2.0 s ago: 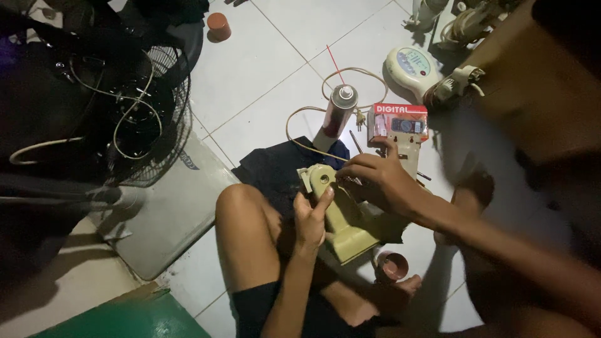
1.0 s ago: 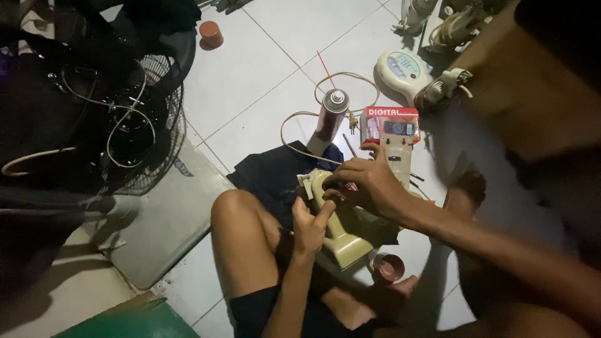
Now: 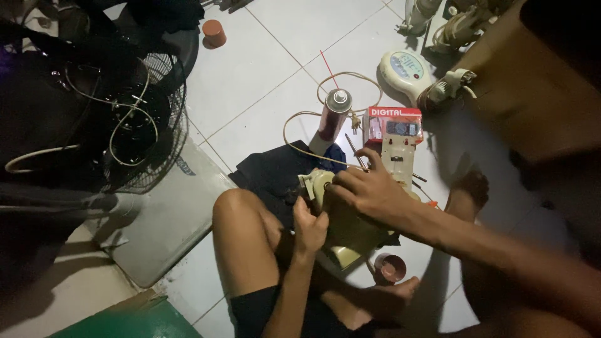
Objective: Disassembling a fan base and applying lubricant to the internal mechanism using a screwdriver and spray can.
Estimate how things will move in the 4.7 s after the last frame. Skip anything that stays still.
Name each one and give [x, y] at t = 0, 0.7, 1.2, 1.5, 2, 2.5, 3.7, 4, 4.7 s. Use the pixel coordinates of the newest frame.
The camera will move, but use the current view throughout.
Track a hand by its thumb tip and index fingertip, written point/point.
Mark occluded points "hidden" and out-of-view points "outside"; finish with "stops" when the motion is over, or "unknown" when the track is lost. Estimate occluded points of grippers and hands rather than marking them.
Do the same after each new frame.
yellowish plastic fan base: [346, 230] [343, 228] [341, 228] [335, 224] [328, 223] [335, 216] [335, 241] [340, 241] [344, 239]
left hand: [333, 209]/[321, 187] [332, 202]/[323, 189] [332, 203]/[320, 189] [328, 198]/[315, 184] [318, 189]/[315, 173] [328, 186]/[322, 148] [295, 192]/[313, 194] [306, 195]/[318, 193] [318, 193]/[326, 186]
right hand: [336, 188]/[336, 187] [345, 182]/[338, 178] [344, 195]/[331, 190] [345, 212]/[324, 183] [339, 218]/[331, 191] [324, 212]/[325, 172] [324, 192]/[317, 182] [329, 185]/[327, 184] [336, 177]/[331, 176]

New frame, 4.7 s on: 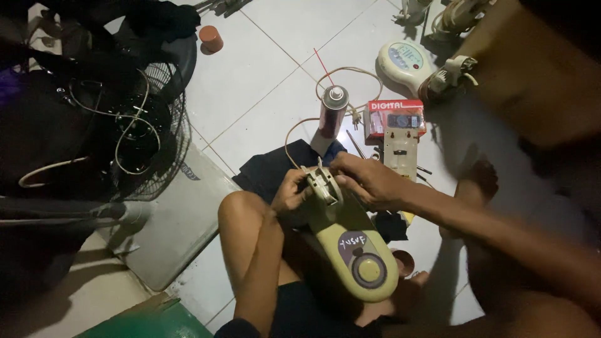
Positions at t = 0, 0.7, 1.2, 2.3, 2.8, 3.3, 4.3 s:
yellowish plastic fan base: [347, 238] [347, 244] [345, 238] [347, 243] [349, 248] [353, 241] [352, 225]
left hand: [320, 194]/[328, 186] [319, 202]/[330, 187] [313, 200]/[323, 187] [278, 205]/[316, 156] [298, 198]/[323, 162] [302, 187]/[320, 159] [325, 181]/[325, 157]
right hand: [337, 177]/[332, 176] [341, 185]/[333, 183] [335, 174]/[347, 198] [339, 184]/[332, 172] [337, 186]/[338, 182] [337, 179]/[335, 173] [342, 156]/[346, 174]

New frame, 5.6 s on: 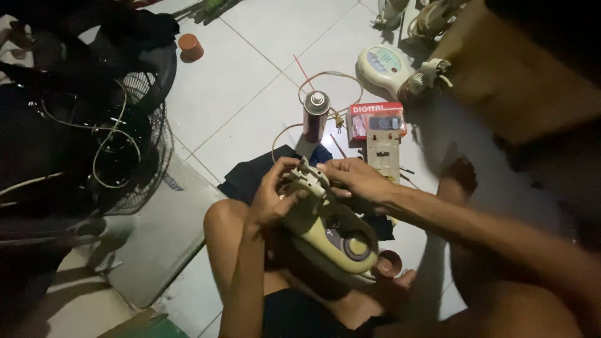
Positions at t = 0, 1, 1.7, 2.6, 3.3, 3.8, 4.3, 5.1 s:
yellowish plastic fan base: [328, 225] [329, 230] [326, 229] [300, 231] [315, 232] [323, 236] [331, 240] [336, 239]
red and white screwdriver: hidden hidden hidden [352, 194] [354, 191] [399, 164] [374, 192] [370, 193]
left hand: [311, 193]/[304, 169] [299, 170]/[297, 158] [311, 178]/[310, 171] [283, 191]/[282, 185] [295, 200]/[287, 189] [303, 202]/[296, 188] [312, 200]/[305, 193] [317, 196]/[309, 190]
right hand: [324, 168]/[328, 182] [324, 188]/[321, 164] [322, 183]/[317, 156] [357, 171]/[357, 166] [364, 208]/[360, 198] [359, 186]/[349, 185] [324, 199]/[319, 195] [322, 190]/[319, 196]

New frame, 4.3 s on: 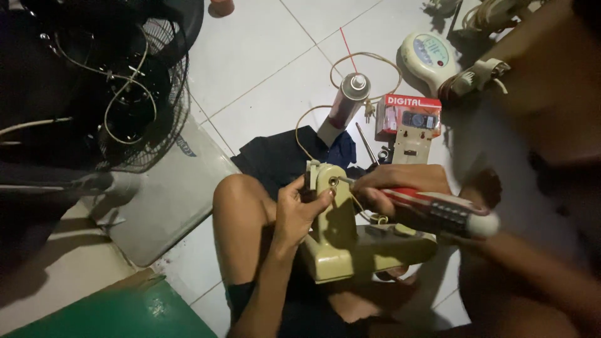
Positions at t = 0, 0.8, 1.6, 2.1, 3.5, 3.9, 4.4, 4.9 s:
yellowish plastic fan base: [352, 239] [358, 239] [359, 241] [360, 242] [341, 238] [347, 233] [354, 175] [353, 185]
red and white screwdriver: [424, 204] [416, 203] [414, 212] [422, 214] hidden [377, 193] stops
left hand: [338, 194]/[330, 184] [344, 190]/[336, 181] [345, 193]/[336, 187] [347, 194]/[338, 188] [314, 209]/[321, 179] [322, 193]/[341, 165] [361, 163]/[326, 142] [347, 163]/[322, 149]
right hand: [367, 203]/[360, 195] [362, 190]/[358, 196] [363, 198]/[354, 200] [369, 195]/[363, 204] [371, 189]/[363, 181] [355, 250]/[348, 233] [342, 210]/[352, 198] [380, 172]/[387, 161]

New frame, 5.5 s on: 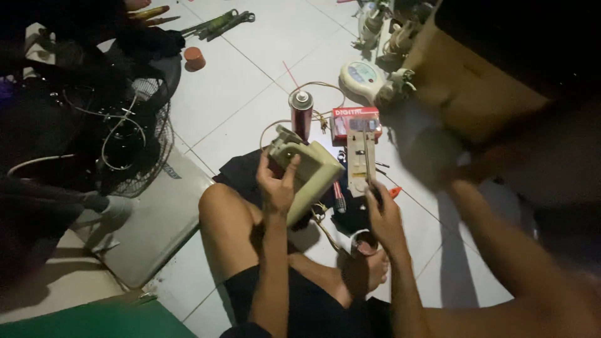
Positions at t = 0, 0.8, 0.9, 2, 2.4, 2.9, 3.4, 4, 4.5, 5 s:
yellowish plastic fan base: [308, 176] [303, 176] [304, 176] [295, 181] stops
long black-handled screwdriver: [371, 182] [334, 195] [334, 195] [341, 201] [344, 202] [348, 200] [344, 195] stops
left hand: [302, 158]/[285, 147] [292, 169]/[278, 151] [292, 170]/[279, 151] [296, 180]/[283, 159] [294, 178]/[279, 158] [295, 178]/[277, 161] [290, 179]/[274, 161] stops
right hand: [365, 197]/[366, 182] [377, 245]/[349, 206] [379, 247]/[350, 206] [368, 235]/[355, 211] [369, 239]/[375, 212] [372, 231]/[383, 206] [375, 223]/[380, 206] [370, 225]/[378, 197] [374, 220]/[379, 202] [374, 223]/[378, 202]

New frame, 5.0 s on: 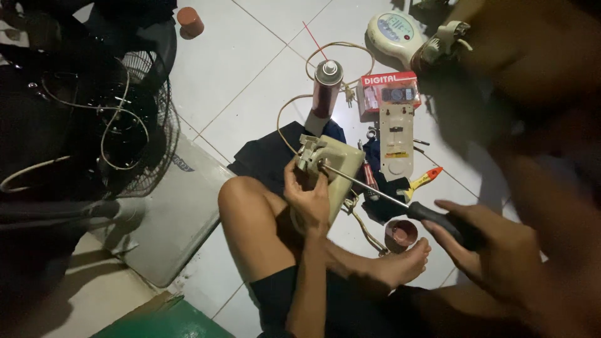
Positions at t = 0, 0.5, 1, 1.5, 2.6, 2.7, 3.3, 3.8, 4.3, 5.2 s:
left hand: [322, 173]/[303, 156] [320, 173]/[301, 155] [320, 173]/[301, 155] [322, 175]/[302, 155] [324, 175]/[305, 154] [325, 174]/[305, 153] [333, 174]/[314, 153] stops
right hand: [436, 234]/[442, 208] [434, 229]/[446, 207] [431, 231]/[444, 210] [427, 238]/[442, 219] [424, 233]/[443, 221] [422, 237]/[433, 230] [426, 237]/[434, 229] [431, 238]/[447, 216] [422, 240]/[437, 207] [429, 232]/[438, 212]

